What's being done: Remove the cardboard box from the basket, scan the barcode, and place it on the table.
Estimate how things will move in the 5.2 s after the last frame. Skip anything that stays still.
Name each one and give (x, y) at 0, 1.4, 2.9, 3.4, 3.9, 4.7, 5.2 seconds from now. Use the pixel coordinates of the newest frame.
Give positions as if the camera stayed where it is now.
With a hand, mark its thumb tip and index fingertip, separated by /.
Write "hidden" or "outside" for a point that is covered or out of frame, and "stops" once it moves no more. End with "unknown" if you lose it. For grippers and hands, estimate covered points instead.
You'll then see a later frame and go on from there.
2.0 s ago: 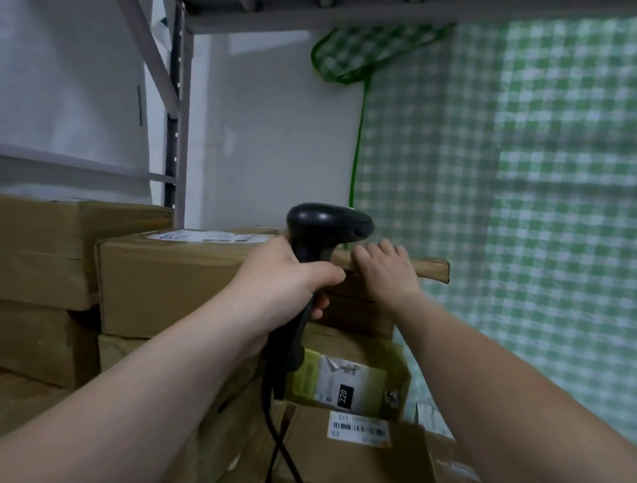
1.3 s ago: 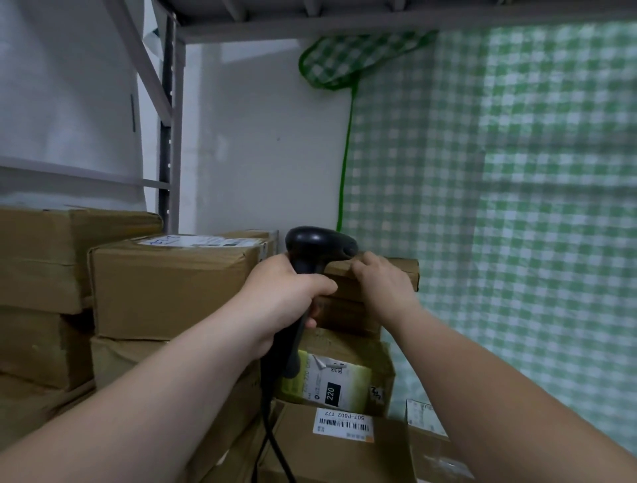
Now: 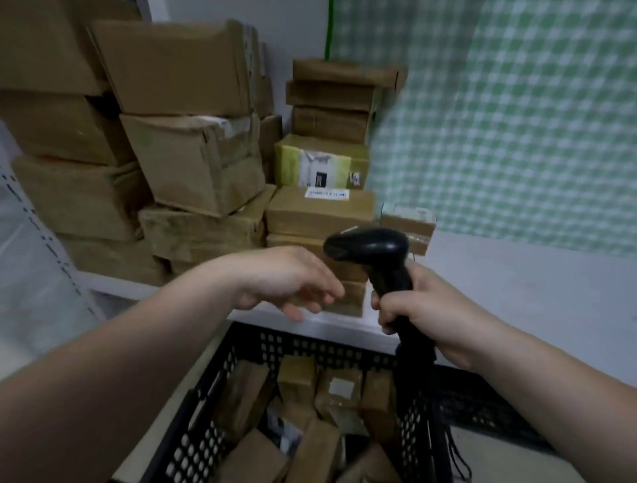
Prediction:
black handheld barcode scanner: (390, 279) (365, 393) (551, 328) (593, 327) outside (608, 257) (503, 242)
yellow-taped box marked 2-1-2: (254, 460) (297, 430) (502, 433) (443, 332) (463, 296) (476, 263) (411, 248)
left hand: (333, 282)/(343, 293) (300, 417)/(276, 410) (470, 445)/(430, 378) (412, 338)/(393, 310) (440, 309)/(411, 285) (469, 262)/(452, 268) (432, 239)/(399, 254)
right hand: (385, 321)/(368, 287) (354, 417)/(349, 389) (494, 351)/(509, 311) (529, 298)/(531, 314) (579, 258)/(599, 303) (564, 234)/(567, 257) (478, 229)/(481, 239)

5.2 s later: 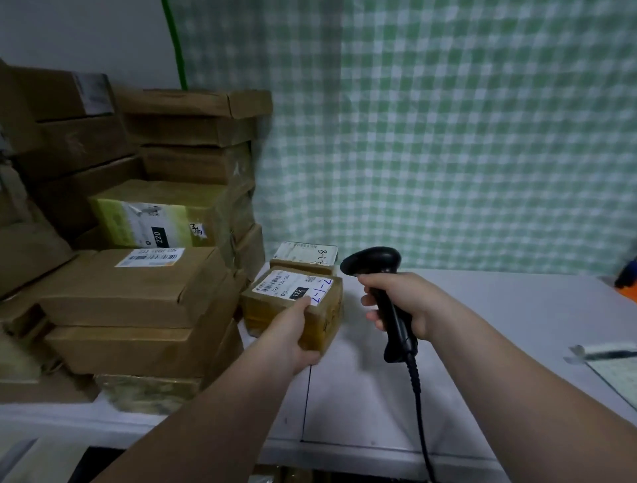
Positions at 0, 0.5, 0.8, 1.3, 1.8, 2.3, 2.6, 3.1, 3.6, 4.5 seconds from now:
black handheld barcode scanner: (386, 294) (374, 306) (358, 395) outside outside outside outside outside outside outside
left hand: (314, 293)/(288, 311) (300, 322)/(294, 331) (270, 450)/(265, 467) outside outside outside outside outside outside outside
right hand: (355, 280)/(362, 293) (343, 298)/(347, 306) (321, 394)/(327, 397) outside outside outside outside outside outside outside

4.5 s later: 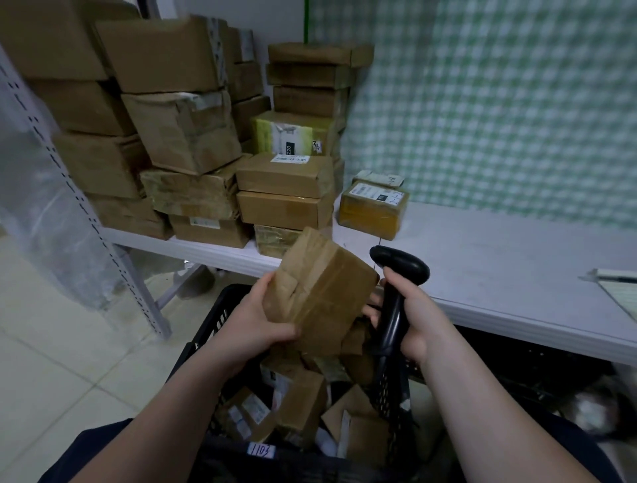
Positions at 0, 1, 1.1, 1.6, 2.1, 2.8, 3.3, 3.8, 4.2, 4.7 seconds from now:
black handheld barcode scanner: (396, 294) (436, 238) (438, 236) (429, 217) (429, 218) (484, 211) (452, 162) (425, 161) (431, 162) (436, 190)
brown taped box labelled 102: (320, 291) (368, 215) (367, 211) (340, 224) (337, 226) (399, 198) (404, 142) (388, 155) (393, 160) (380, 179)
left hand: (306, 331)/(283, 268) (321, 200)/(327, 194) (324, 200)/(322, 189) (308, 200)/(299, 187) (308, 205)/(298, 191) (372, 171)/(359, 168) (379, 124)/(370, 138) (364, 137)/(359, 157) (364, 158)/(365, 167) (376, 174)/(378, 182)
right hand: (379, 270)/(372, 285) (408, 216)/(401, 218) (411, 215)/(406, 218) (397, 224)/(399, 223) (395, 229)/(396, 223) (453, 200)/(454, 202) (437, 147)/(431, 150) (413, 152)/(409, 156) (419, 149)/(415, 156) (418, 179)/(413, 185)

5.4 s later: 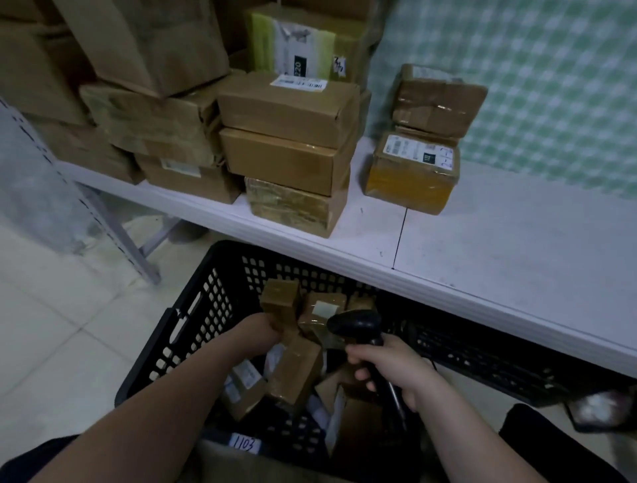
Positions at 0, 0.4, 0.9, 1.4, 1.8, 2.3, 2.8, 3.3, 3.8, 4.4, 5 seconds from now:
black handheld barcode scanner: (371, 351) (350, 352) (341, 336) (340, 336) (348, 337) (371, 338) (394, 340) (400, 320) (384, 341) (403, 337) (502, 272)
small box with pale green label: (280, 299) (280, 299) (282, 297) (284, 308) (280, 317) (294, 320) (306, 329) (293, 303) (267, 286) (270, 286) (410, 247)
left hand: (285, 334)/(286, 336) (279, 324)/(277, 326) (281, 322)/(284, 290) (282, 324)/(279, 288) (265, 299)/(254, 297) (262, 352)/(265, 281) (262, 304)/(266, 286) (268, 329)/(255, 275) (254, 321)/(212, 265) (263, 315)/(223, 266) (381, 231)/(365, 234)
right hand: (344, 349)/(346, 350) (329, 345)/(331, 348) (325, 333)/(325, 334) (323, 334)/(324, 333) (326, 324)/(329, 329) (345, 317)/(342, 313) (367, 319)/(361, 316) (363, 306)/(366, 308) (338, 335)/(339, 325) (358, 333)/(354, 334) (467, 252)/(464, 253)

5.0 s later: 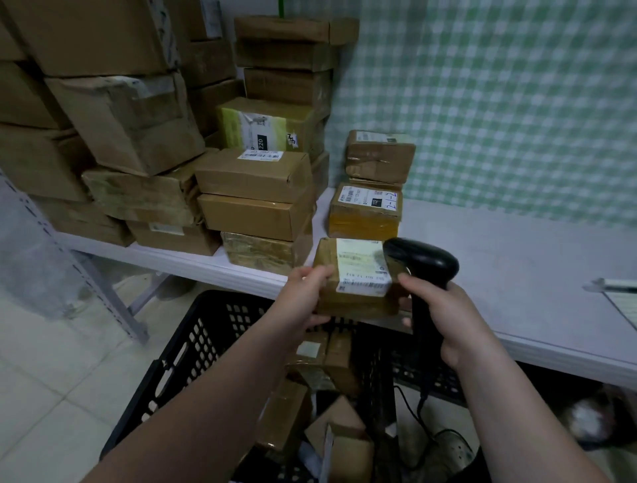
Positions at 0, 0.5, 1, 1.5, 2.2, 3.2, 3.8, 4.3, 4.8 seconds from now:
black handheld barcode scanner: (425, 289) (409, 269) (372, 370) (377, 384) (378, 384) (362, 358) (364, 345) (354, 349) (385, 335)
small box with pale green label: (358, 277) (359, 247) stops
white-labelled box marked 3-1-4: (346, 456) (346, 456) (346, 456) (349, 475) (334, 423) (292, 345) (252, 298) (247, 298) (280, 298)
left hand: (332, 265)/(324, 270) (332, 246)/(337, 246) (315, 382)/(318, 381) (331, 452)/(340, 430) (336, 419)/(320, 389) (259, 351)/(271, 318) (234, 319)/(234, 311) (231, 315)/(223, 310) (256, 309)/(255, 304)
right hand: (396, 275)/(397, 277) (387, 256)/(388, 259) (350, 368)/(355, 371) (358, 383)/(365, 384) (358, 385)/(363, 383) (331, 344)/(333, 345) (332, 337)/(333, 342) (317, 344)/(318, 344) (348, 325)/(345, 332)

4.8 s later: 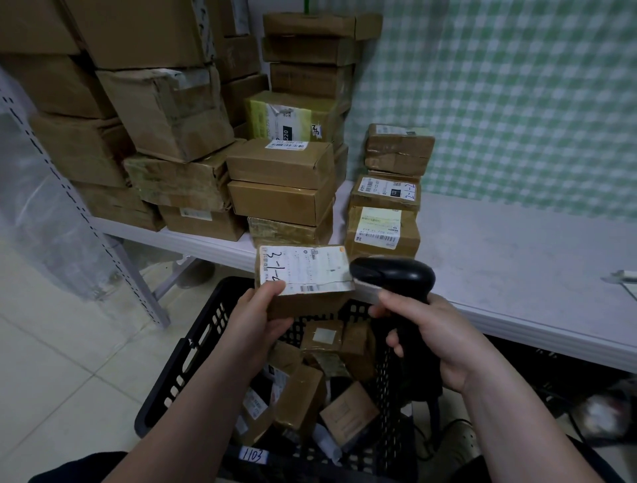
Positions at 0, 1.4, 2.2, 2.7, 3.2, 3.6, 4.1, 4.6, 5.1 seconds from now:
black handheld barcode scanner: (408, 307) (426, 283) (400, 286) (318, 351) (316, 372) (322, 367) (338, 347) (406, 320) (461, 306)
white-labelled box marked 3-1-4: (304, 279) (375, 245) stops
plain oblong cardboard box: (299, 400) (299, 400) (299, 400) (299, 400) (296, 388) (301, 381) (287, 354) (323, 324) (370, 298)
left hand: (284, 285)/(281, 282) (332, 269)/(323, 269) (341, 286)/(343, 262) (252, 365)/(254, 363) (297, 407)/(276, 389) (303, 410)/(275, 382) (264, 336)/(265, 350) (290, 294)/(294, 305) (344, 319)/(334, 253)
right hand: (374, 295)/(369, 305) (401, 267)/(402, 267) (375, 281)/(376, 277) (301, 364)/(306, 361) (298, 370)/(312, 383) (307, 369)/(317, 376) (321, 347)/(323, 344) (382, 302)/(383, 303) (437, 276)/(435, 277)

